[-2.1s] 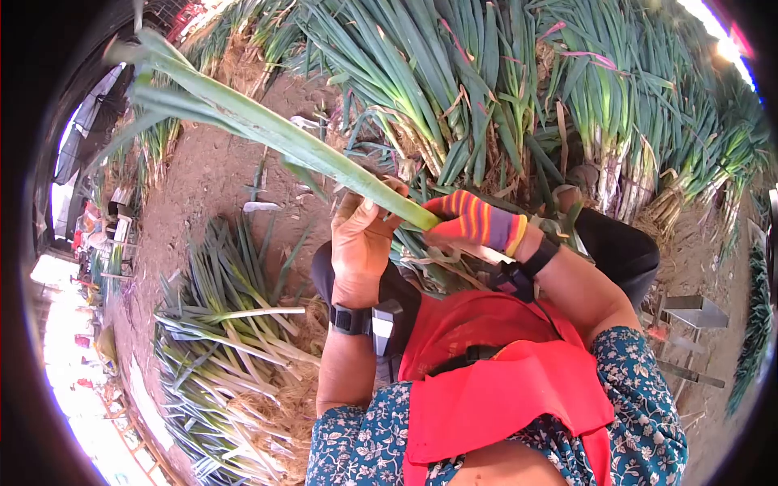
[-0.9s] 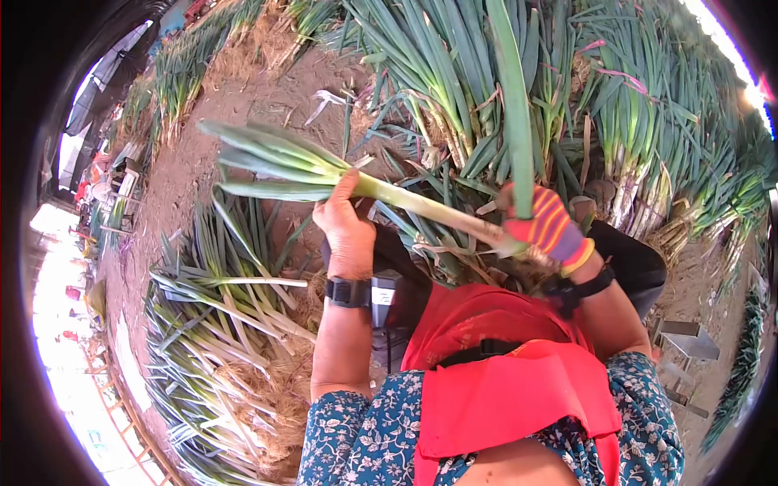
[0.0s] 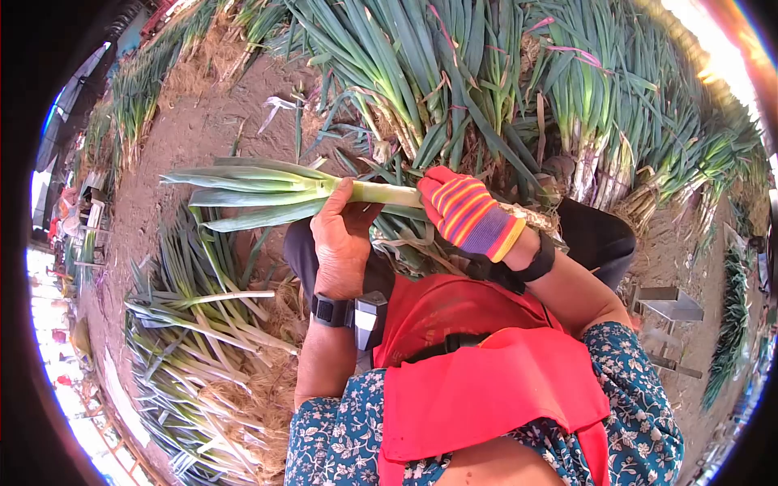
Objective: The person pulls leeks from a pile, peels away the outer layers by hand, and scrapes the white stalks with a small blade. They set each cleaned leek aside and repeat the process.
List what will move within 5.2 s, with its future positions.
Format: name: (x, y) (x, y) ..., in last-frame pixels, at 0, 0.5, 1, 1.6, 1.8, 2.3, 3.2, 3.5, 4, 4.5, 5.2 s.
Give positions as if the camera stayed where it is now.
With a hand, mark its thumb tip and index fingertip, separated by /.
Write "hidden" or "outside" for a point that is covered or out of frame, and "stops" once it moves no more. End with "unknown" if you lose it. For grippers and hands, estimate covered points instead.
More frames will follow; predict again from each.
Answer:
leek with thick white stalk: (359, 191) (375, 204) (327, 191) (380, 190) (376, 192) (356, 202) (330, 199) (322, 202) (313, 202) (241, 231) (176, 342)
left hand: (343, 183)/(348, 182) (361, 197)/(377, 183) (289, 181)/(302, 178) (408, 190)/(413, 185) (406, 193)/(412, 187) (404, 200)/(409, 191) (350, 193)/(351, 184) (349, 195)/(353, 187) (291, 202)/(301, 195) (264, 216)/(277, 211) (141, 311)/(145, 309)
right hand: (428, 201)/(429, 192) (437, 221)/(442, 218) (552, 205)/(557, 201) (458, 209)/(457, 191) (457, 205)/(455, 193) (467, 182)/(471, 179) (438, 197)/(427, 169) (437, 204)/(434, 184) (526, 207)/(533, 184) (441, 215)/(439, 205) (471, 208)/(473, 185)

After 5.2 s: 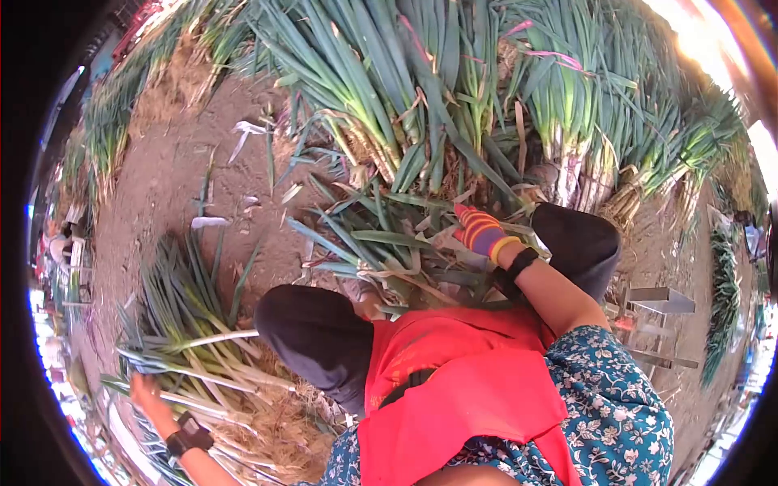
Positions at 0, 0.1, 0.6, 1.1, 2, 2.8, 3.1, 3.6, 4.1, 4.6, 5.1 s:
large leek with broad leaves: hidden hidden hidden (470, 102) (357, 141) (364, 155) (337, 166) (356, 153) (370, 82) (330, 189) (332, 188)
left hand: (137, 372)/(140, 368) (178, 319)/(177, 311) (380, 161)/(385, 164) (418, 155)/(420, 157) (358, 150)/(349, 129) (380, 160)/(364, 137) (336, 165)/(323, 144) (352, 155)/(337, 133) (459, 216)/(442, 186) (348, 168)/(355, 169) (353, 179)/(367, 173)
right hand: (457, 236)/(458, 210) (450, 219)/(452, 194) (423, 151)/(451, 144) (474, 156)/(470, 150) (473, 215)/(468, 209) (404, 223)/(405, 198) (504, 264)/(502, 244) (426, 254)/(425, 235) (436, 179)/(444, 156) (463, 217)/(461, 185) (392, 200)/(399, 192)

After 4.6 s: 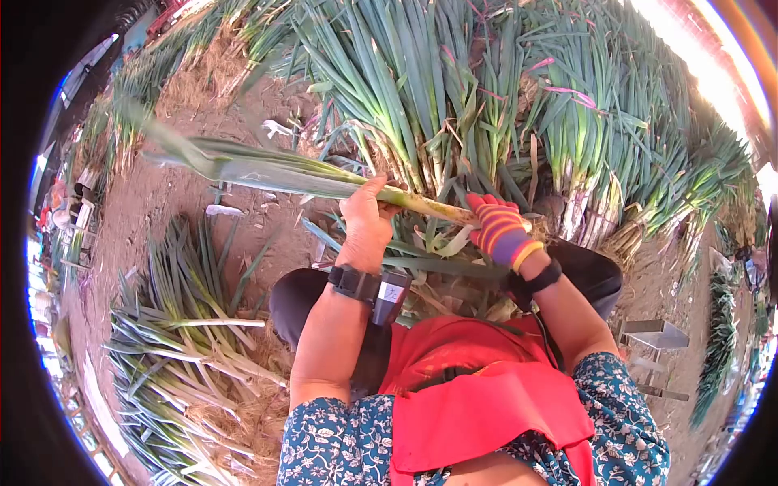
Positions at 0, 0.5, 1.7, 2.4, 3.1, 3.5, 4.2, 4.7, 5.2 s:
large leek with broad leaves: (359, 188) (363, 185) (316, 191) (289, 204) (309, 210) (305, 213) (303, 211) (298, 215) (303, 221)
left hand: (378, 171)/(384, 174) (384, 179)/(396, 177) (322, 184)/(316, 174) (242, 184)/(242, 187) (348, 195)/(355, 193) (354, 210)/(354, 202) (332, 205)/(331, 205) (331, 211)/(322, 204) (319, 220)/(311, 210)
right hand: (474, 231)/(476, 201) (415, 203)/(422, 197) (527, 231)/(534, 235) (449, 235)/(451, 186) (410, 212)/(418, 190) (414, 180)/(425, 185) (396, 239)/(400, 230) (420, 261)/(424, 239) (494, 200)/(488, 205)

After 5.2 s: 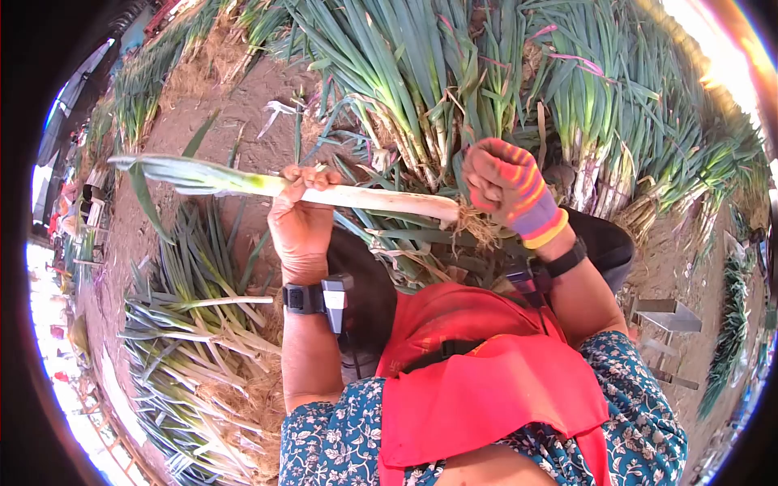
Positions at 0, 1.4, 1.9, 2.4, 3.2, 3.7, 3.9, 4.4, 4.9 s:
large leek with broad leaves: (286, 188) (229, 215) (169, 327) hidden hidden hidden hidden hidden hidden
thin leek with narrow leaves: hidden hidden hidden hidden (478, 88) (359, 124) (347, 145) (378, 135) (384, 104)
left hand: (301, 186)/(294, 177) (250, 205)/(253, 205) (148, 289)/(150, 285) (416, 140)/(420, 145) (462, 111)/(463, 115) (372, 126)/(379, 124) (339, 131)/(346, 128) (372, 134)/(375, 126) (444, 217)/(442, 226)
right hand: (481, 158)/(476, 164) (470, 245)/(463, 230) (457, 225)/(455, 215) (509, 145)/(510, 142) (487, 137)/(487, 144) (415, 174)/(411, 165) (443, 222)/(445, 216) (440, 219)/(444, 202) (434, 183)/(432, 169)

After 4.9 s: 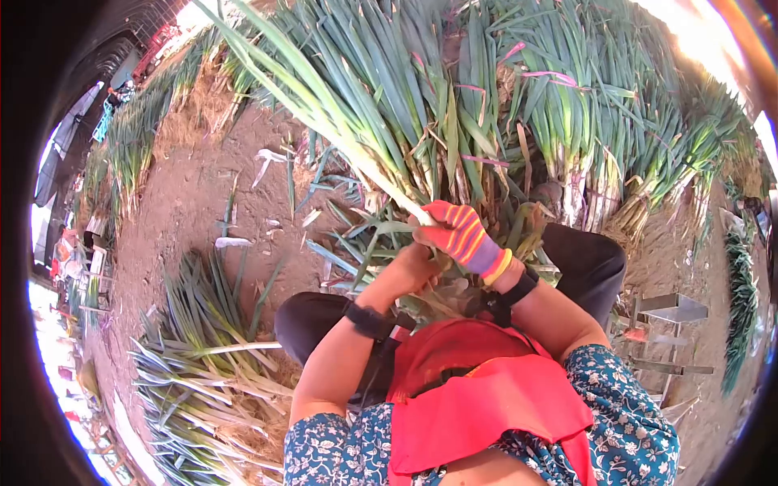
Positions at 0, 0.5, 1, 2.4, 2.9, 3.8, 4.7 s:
thin leek with narrow leaves: (365, 160) (301, 216) (266, 246) (332, 240) (329, 242) (358, 253) (339, 254)
left hand: (435, 258)/(434, 267) (316, 212)/(331, 215) (233, 239)/(241, 241) (354, 240)/(359, 234) (349, 239)/(354, 233) (374, 256)/(380, 251) (326, 247)/(332, 245)
right hand: (420, 231)/(417, 216) (423, 259)/(426, 242) (514, 233)/(515, 214) (468, 234)/(471, 231) (434, 260)/(440, 232) (444, 281)/(446, 275) (446, 280)/(444, 249)

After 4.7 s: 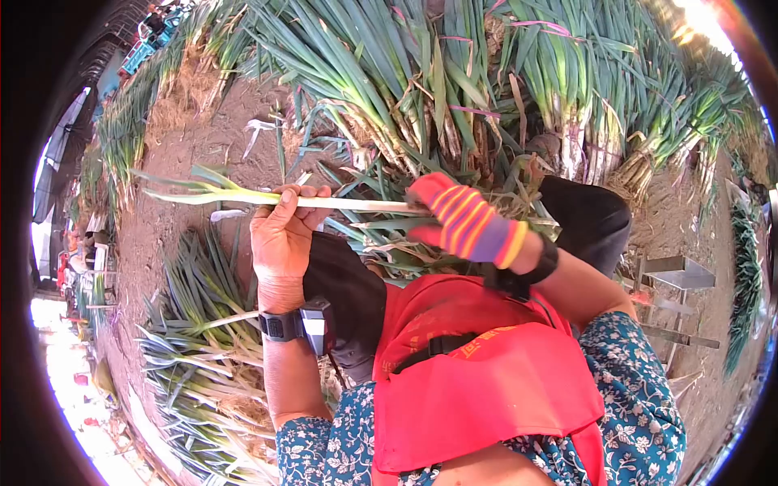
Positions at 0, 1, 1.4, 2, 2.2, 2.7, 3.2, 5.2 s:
thin leek with narrow leaves: (304, 202) (303, 219) (317, 209) (285, 208) (269, 212) (295, 218) (279, 229) (194, 237)
left hand: (289, 195)/(296, 192) (295, 212)/(297, 209) (347, 197)/(345, 198) (299, 196)/(300, 204) (324, 191)/(323, 199) (362, 213)/(363, 211) (362, 214)/(358, 213) (197, 231)/(193, 225)
right hand: (422, 225)/(417, 190) (500, 202)/(507, 199) (386, 219)/(377, 168) (421, 227)/(429, 202) (395, 221)/(402, 202) (424, 226)/(430, 242) (426, 207)/(430, 202) (449, 234)/(454, 223)

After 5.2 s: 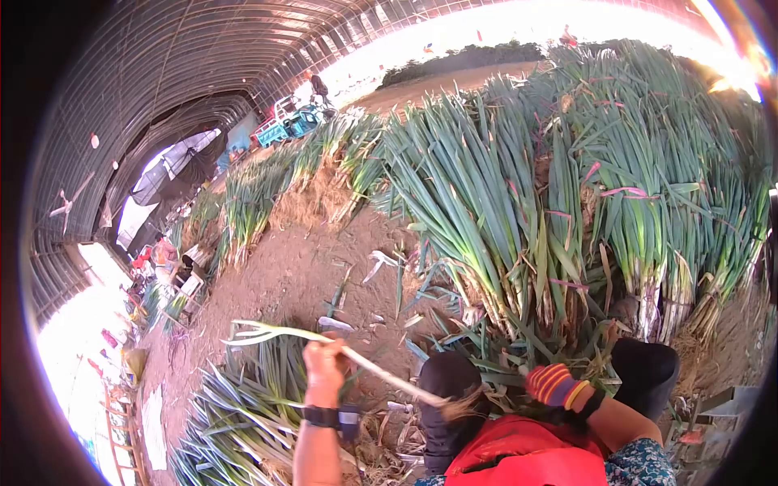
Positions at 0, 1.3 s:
left hand: (339, 342)/(336, 336) (522, 314)/(524, 316)
right hand: (529, 391)/(535, 382) (562, 302)/(570, 294)

